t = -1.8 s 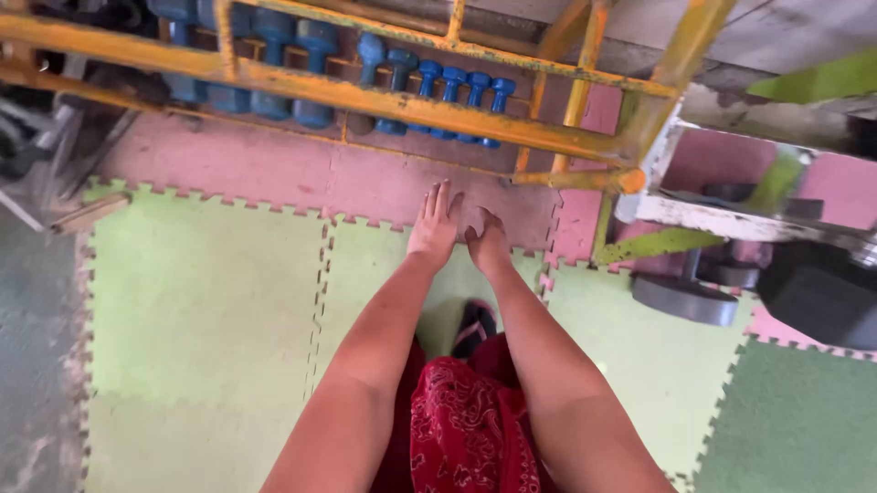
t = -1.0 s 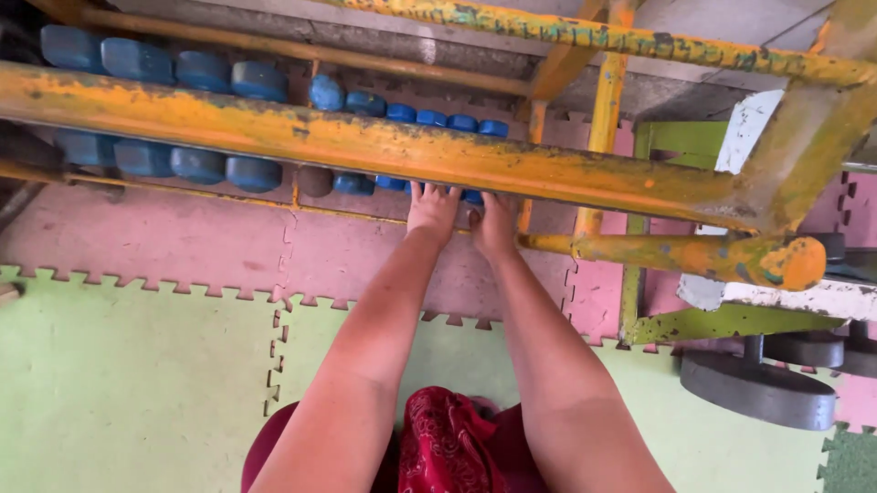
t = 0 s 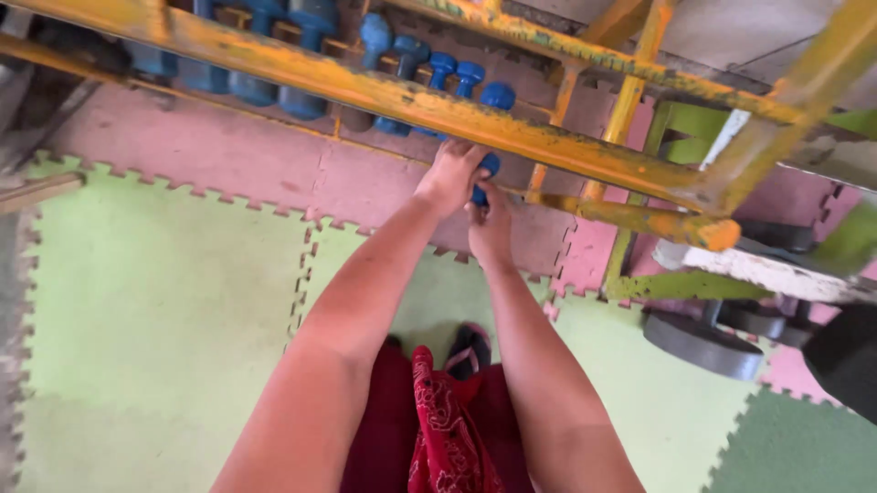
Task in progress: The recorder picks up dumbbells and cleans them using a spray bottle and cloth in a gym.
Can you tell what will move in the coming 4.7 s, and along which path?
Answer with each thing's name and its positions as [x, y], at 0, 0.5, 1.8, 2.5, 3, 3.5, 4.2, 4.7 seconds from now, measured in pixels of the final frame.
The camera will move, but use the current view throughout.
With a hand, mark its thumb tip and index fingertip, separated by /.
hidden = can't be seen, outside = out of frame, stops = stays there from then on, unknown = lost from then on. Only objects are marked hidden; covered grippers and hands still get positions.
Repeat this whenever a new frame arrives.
small blue dumbbell: [489, 120] outside hidden hidden outside outside outside outside
small blue dumbbell: [484, 179] outside hidden hidden outside outside outside outside
left hand: [481, 171]/[489, 152] [375, 383]/[372, 352] outside outside outside outside outside outside
right hand: [470, 202]/[480, 182] [406, 413]/[395, 385] outside outside outside outside outside outside

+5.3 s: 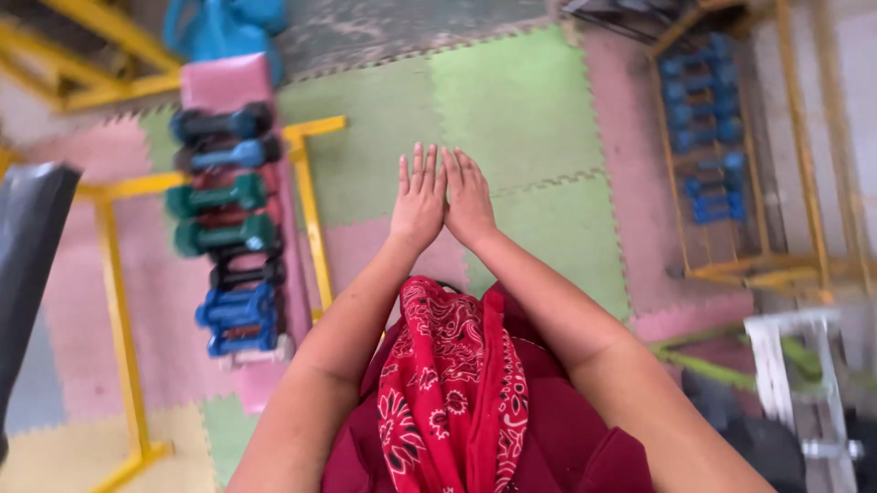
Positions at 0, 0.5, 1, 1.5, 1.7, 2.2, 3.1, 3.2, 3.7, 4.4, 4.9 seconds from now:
small blue dumbbell: [717, 203] [717, 203] [717, 203] [717, 203] [717, 203] [717, 203] [717, 203] [717, 203] [708, 206] [722, 216] [669, 223]
small blue dumbbell: [718, 215] [718, 215] [718, 215] [718, 215] [718, 215] [718, 215] [718, 215] [718, 215] [709, 227] [724, 236] [673, 241]
left hand: [439, 193]/[440, 153] [641, 226]/[670, 190] [743, 253]/[791, 236] [750, 238]/[801, 230] [751, 249]/[798, 243] [722, 244]/[755, 238] [722, 211]/[736, 209] [722, 213]/[731, 210] [717, 213]/[723, 212] [730, 219]/[737, 218] [701, 228]/[712, 228]
right hand: [445, 184]/[449, 145] [641, 228]/[693, 194] [741, 254]/[803, 252] [752, 241]/[810, 245] [750, 250]/[801, 260] [730, 247]/[767, 251] [721, 233]/[743, 241] [721, 231]/[740, 235] [725, 230]/[732, 233] [737, 239]/[741, 236] [717, 240]/[729, 237]

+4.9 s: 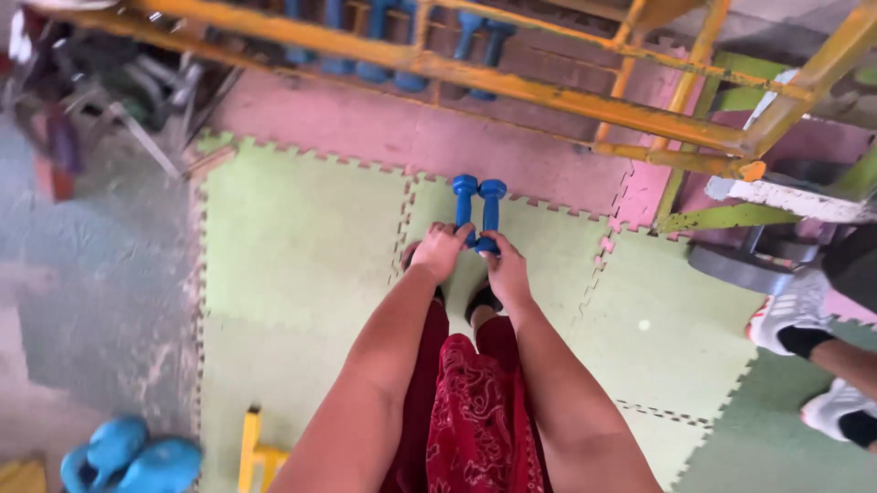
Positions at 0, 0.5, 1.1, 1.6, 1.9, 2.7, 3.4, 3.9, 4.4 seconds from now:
small blue dumbbell: [465, 208] [346, 295] [259, 481] outside outside outside outside outside outside
small blue dumbbell: [491, 214] [359, 314] outside outside outside outside outside outside outside
left hand: [464, 245]/[471, 227] [380, 340]/[372, 316] outside/[285, 492] outside outside outside outside outside outside
right hand: [483, 253]/[485, 234] [391, 349]/[373, 323] outside outside outside outside outside outside outside

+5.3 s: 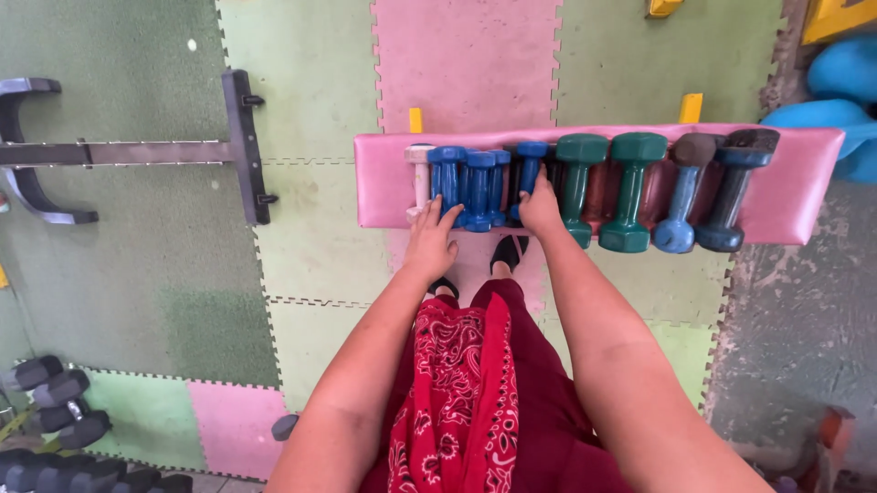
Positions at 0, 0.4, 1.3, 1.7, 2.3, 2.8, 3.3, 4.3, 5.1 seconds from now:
small blue dumbbell: [447, 182] [473, 213] [473, 213] [473, 213] [473, 213] [473, 213] [473, 213] hidden hidden
small blue dumbbell: [528, 177] [546, 186] [605, 321] [605, 321] [605, 321] [605, 321] [605, 321] hidden hidden
left hand: [453, 244]/[461, 203] [456, 248]/[465, 209] [581, 349]/[634, 322] [588, 460]/[641, 466] outside outside outside outside outside
right hand: [525, 193]/[547, 161] [533, 207]/[565, 179] [581, 339]/[630, 314] [584, 455]/[653, 483] outside outside outside outside outside

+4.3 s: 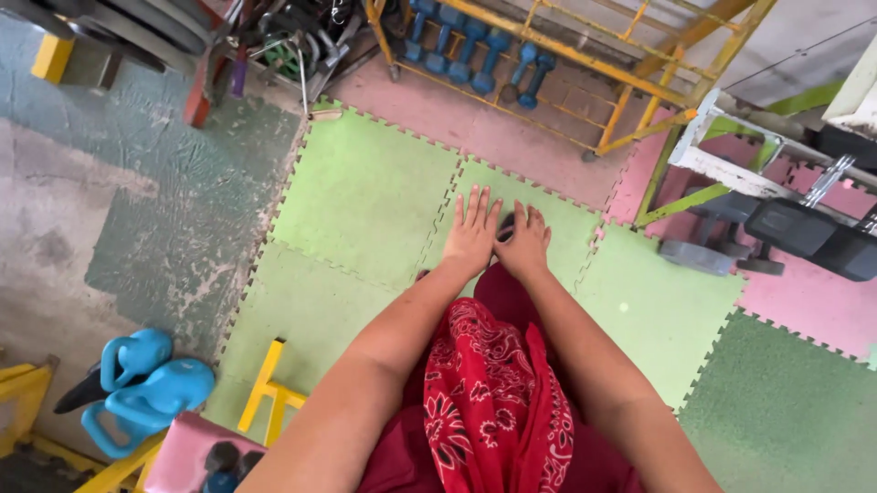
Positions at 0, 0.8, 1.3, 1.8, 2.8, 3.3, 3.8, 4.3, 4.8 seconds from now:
dark teal dumbbell: [536, 81] [536, 81] [536, 81] [527, 93] [491, 110] [474, 114] [462, 117] [449, 138] [411, 198]
light blue dumbbell with one brown end: [519, 73] [519, 73] [519, 73] [519, 73] [519, 73] [531, 88] [525, 88] [480, 145] [445, 187]
left hand: [488, 235]/[496, 198] [493, 150]/[490, 123] [481, 145]/[478, 116] [485, 149]/[483, 123] [486, 111]/[495, 120] [471, 123]/[472, 130] [461, 123]/[462, 130] [459, 159]/[459, 170] [446, 205]/[439, 213]
right hand: [491, 235]/[521, 199] [491, 154]/[495, 125] [515, 133]/[533, 121] [519, 110]/[531, 110] [504, 126]/[498, 126] [523, 92]/[533, 87] [525, 94]/[527, 91] [478, 157]/[478, 162] [449, 198]/[449, 202]

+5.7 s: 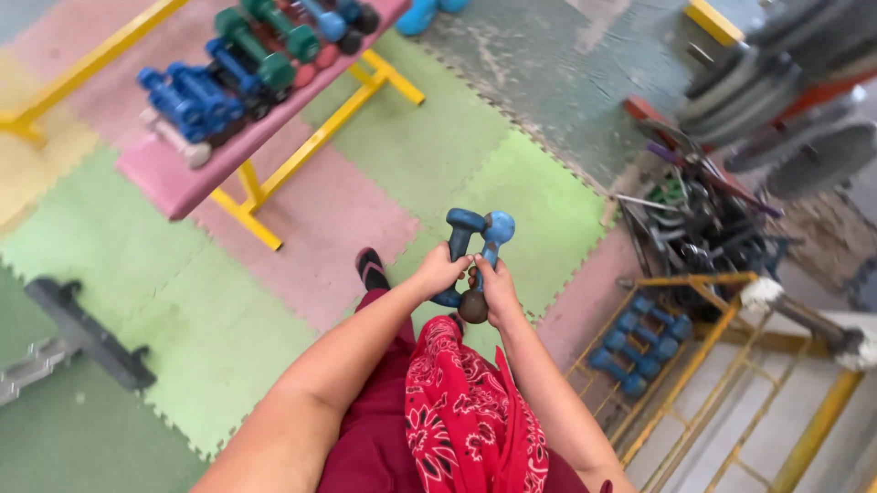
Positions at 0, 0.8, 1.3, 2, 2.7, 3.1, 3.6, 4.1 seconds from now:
dark teal dumbbell: [456, 255] [116, 129] [90, 27] outside outside outside outside outside
light blue dumbbell with one brown end: [488, 263] [254, 177] [225, 91] outside outside outside outside outside
left hand: [471, 257]/[461, 265] [322, 205]/[320, 212] [302, 165]/[303, 172] [318, 117]/[319, 126] [311, 117]/[295, 124] [307, 106]/[291, 115] [307, 100]/[269, 93] [320, 76]/[288, 38]
right hand: [478, 257]/[476, 260] [330, 211]/[333, 215] [318, 161]/[321, 166] [327, 110]/[334, 98] [319, 109]/[321, 87] [314, 100]/[315, 74] [315, 99]/[319, 67] [345, 84]/[358, 51]

